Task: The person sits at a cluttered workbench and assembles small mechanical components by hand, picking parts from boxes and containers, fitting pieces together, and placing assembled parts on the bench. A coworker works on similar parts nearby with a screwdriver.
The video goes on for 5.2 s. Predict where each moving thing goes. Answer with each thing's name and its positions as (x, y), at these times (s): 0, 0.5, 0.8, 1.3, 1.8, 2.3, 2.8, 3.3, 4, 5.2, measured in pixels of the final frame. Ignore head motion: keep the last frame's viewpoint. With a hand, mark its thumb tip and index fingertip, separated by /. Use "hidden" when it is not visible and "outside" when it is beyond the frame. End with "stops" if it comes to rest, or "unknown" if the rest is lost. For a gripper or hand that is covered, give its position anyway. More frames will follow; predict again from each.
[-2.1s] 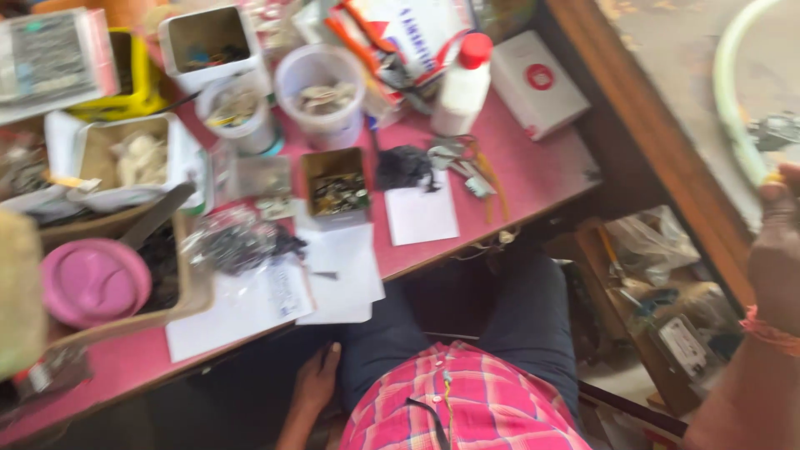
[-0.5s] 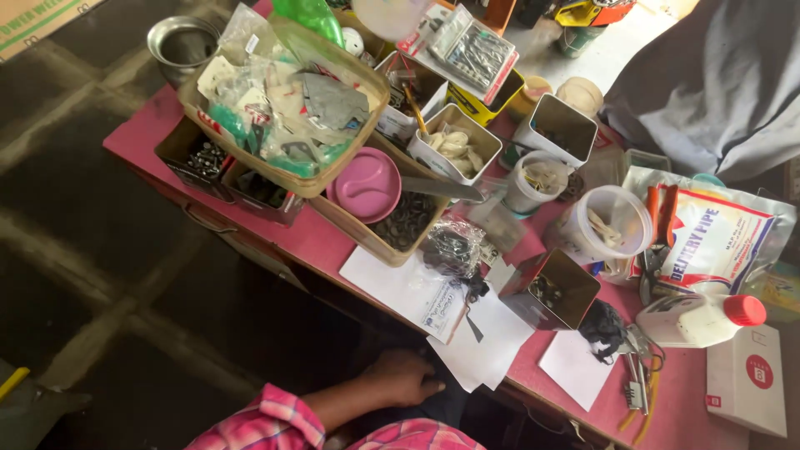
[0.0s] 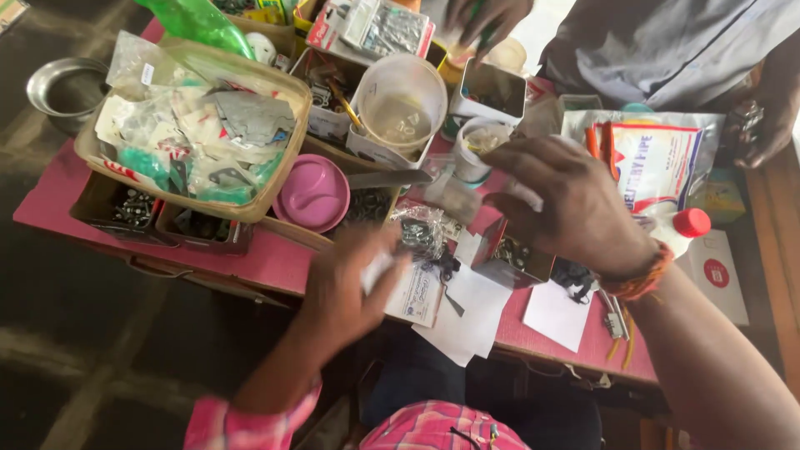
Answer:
translucent plastic tub marked 9: (400, 104) (420, 122) (407, 111) (439, 103) (472, 109) hidden hidden hidden hidden hidden
square metal plate with round hole: hidden hidden hidden hidden hidden hidden outside hidden hidden (579, 360)
left hand: (409, 263)/(396, 222) (426, 180)/(407, 142) (426, 175)/(400, 126) (429, 163)/(399, 116) (436, 161)/(402, 110) (658, 366)/(662, 301) outside outside outside (544, 357)/(554, 341)
right hand: (494, 204)/(493, 155) (483, 201)/(475, 175) (428, 140)/(405, 119) (402, 129)/(402, 126) (602, 251)/(599, 237) outside outside outside outside outside

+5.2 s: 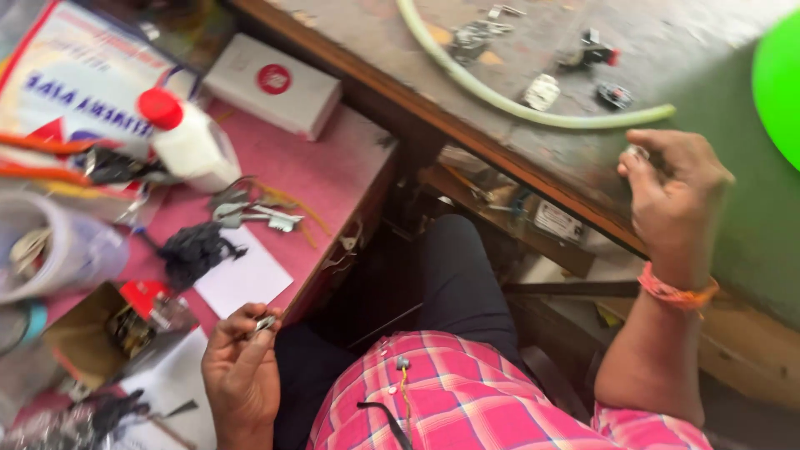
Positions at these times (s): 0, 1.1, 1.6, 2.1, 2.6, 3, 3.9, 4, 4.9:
black cleaning rag: (196, 252) (151, 277) (276, 325) (286, 312) (276, 315) (291, 320) (323, 330) hidden hidden
square metal plate with round hole: (264, 324) (161, 419) hidden hidden hidden hidden hidden hidden hidden
small clear primer bulb: (636, 154) hidden hidden (616, 185) stops
left hand: (267, 337)/(249, 324) (119, 424)/(179, 365) (247, 329)/(279, 284) (273, 319)/(291, 287) (263, 313)/(276, 273) (296, 300)/(288, 266) (274, 300)/(295, 257) (274, 299)/(303, 258) (272, 310)/(284, 254)
right hand: (629, 156)/(632, 138) (169, 278)/(145, 283) (290, 323)/(266, 308) (285, 299)/(285, 291) (308, 339)/(266, 315) (322, 317)/(321, 307) (336, 355)/(309, 343) (339, 355)/(318, 349) (321, 340)/(303, 325)

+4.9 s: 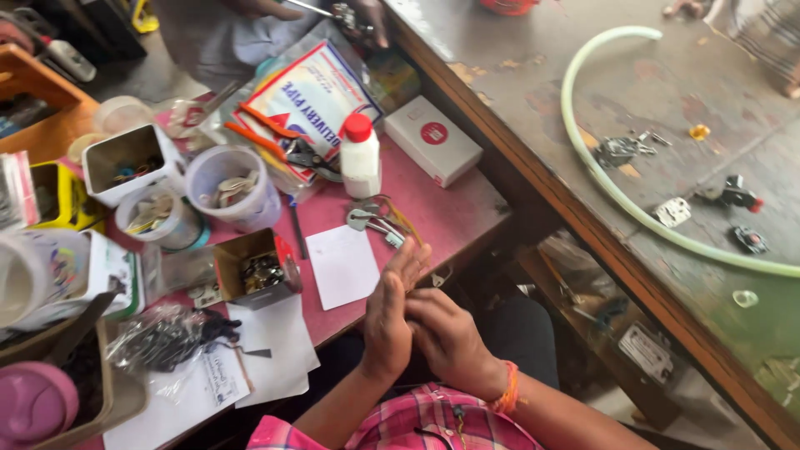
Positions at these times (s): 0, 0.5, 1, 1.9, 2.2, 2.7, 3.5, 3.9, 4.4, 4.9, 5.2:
black cleaning rag: hidden hidden (425, 343) (441, 321) (444, 333) (437, 350) (430, 360) (426, 365) (448, 304) (455, 220) (433, 211)
left hand: (393, 280)/(411, 245) (394, 293)/(420, 268) (392, 309)/(429, 274) (427, 333)/(429, 268) (426, 328)/(445, 269) (419, 337)/(425, 268) (383, 292)/(420, 288) (407, 313)/(426, 284) (341, 283)/(364, 283) (383, 328)/(379, 295) (391, 329)/(388, 300)
right hand: (411, 326)/(403, 306) (408, 344)/(400, 326) (426, 334)/(410, 322) (420, 328)/(419, 316) (424, 332)/(425, 325) (412, 329)/(404, 322) (410, 357)/(401, 333) (411, 329)/(397, 328) (449, 298)/(452, 287) (452, 233)/(458, 201) (446, 252)/(457, 210)

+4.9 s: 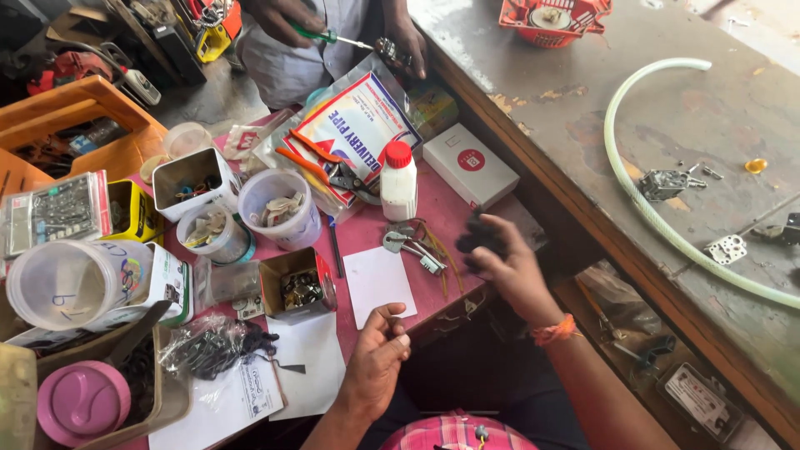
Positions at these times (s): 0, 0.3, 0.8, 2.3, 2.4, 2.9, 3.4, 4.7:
black cleaning rag: (481, 239) (458, 226) stops
square metal plate with round hole: hidden (394, 336) (419, 342) hidden hidden hidden (527, 329) (511, 324)
small clear primer bulb: outside outside outside outside outside outside outside (515, 330)
left hand: (407, 343)/(404, 310) (414, 344)/(413, 316) (441, 351)/(430, 311) (465, 359)/(458, 311) (467, 364)/(463, 315) (471, 347)/(479, 330) (522, 324)/(537, 319) (501, 329)/(523, 312)
right hand: (478, 251)/(485, 220) (472, 270)/(483, 229) (449, 369)/(440, 330) (473, 367)/(470, 349) (473, 369)/(471, 353) (481, 360)/(471, 339) (665, 320)/(689, 299) (514, 341)/(517, 326)

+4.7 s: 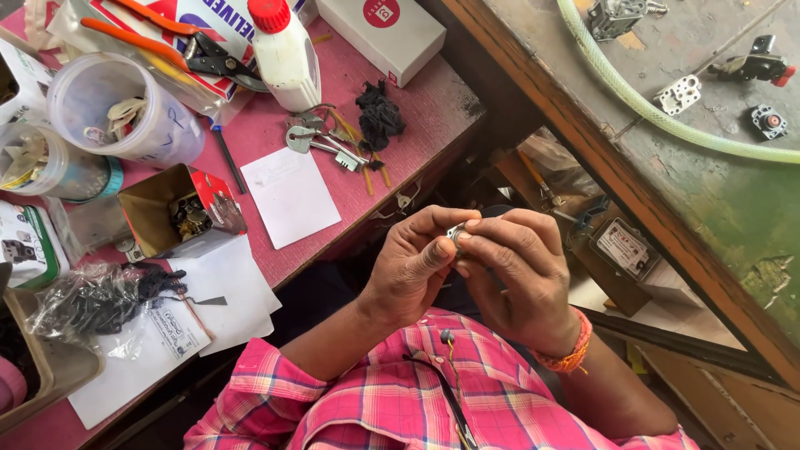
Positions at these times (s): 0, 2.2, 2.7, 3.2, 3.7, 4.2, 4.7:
square metal plate with round hole: (456, 233) (783, 203) outside (796, 196) stops
small clear primer bulb: (461, 238) hidden hidden outside stops
right hand: (461, 253)/(463, 237) (778, 218)/(790, 209) (794, 206)/outside outside outside outside outside

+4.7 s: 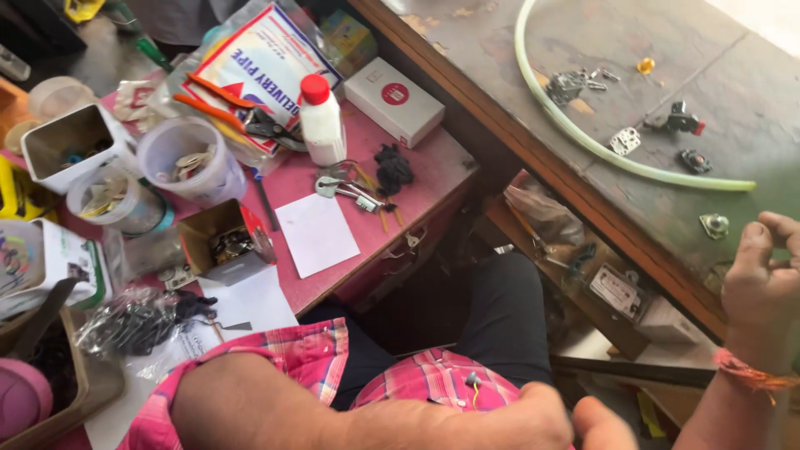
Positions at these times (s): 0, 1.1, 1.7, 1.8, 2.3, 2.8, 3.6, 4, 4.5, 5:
left hand: (535, 418)/(552, 411) (514, 314)/(521, 297) (504, 365)/(510, 361) (504, 365)/(509, 359) (483, 316)/(485, 308) (478, 331)/(479, 327) (344, 262)/(331, 272) (349, 272)/(329, 287) (314, 267)/(323, 255) (330, 260)/(300, 229)
right hand: (757, 230)/(762, 221) (779, 232)/(782, 230) (771, 230)/(777, 225) (767, 232)/(774, 225) (766, 232)/(770, 225) (759, 227)/(764, 219) (759, 229)/(765, 220) (747, 226)/(759, 223) (737, 227)/(749, 218) (733, 249)/(745, 240)

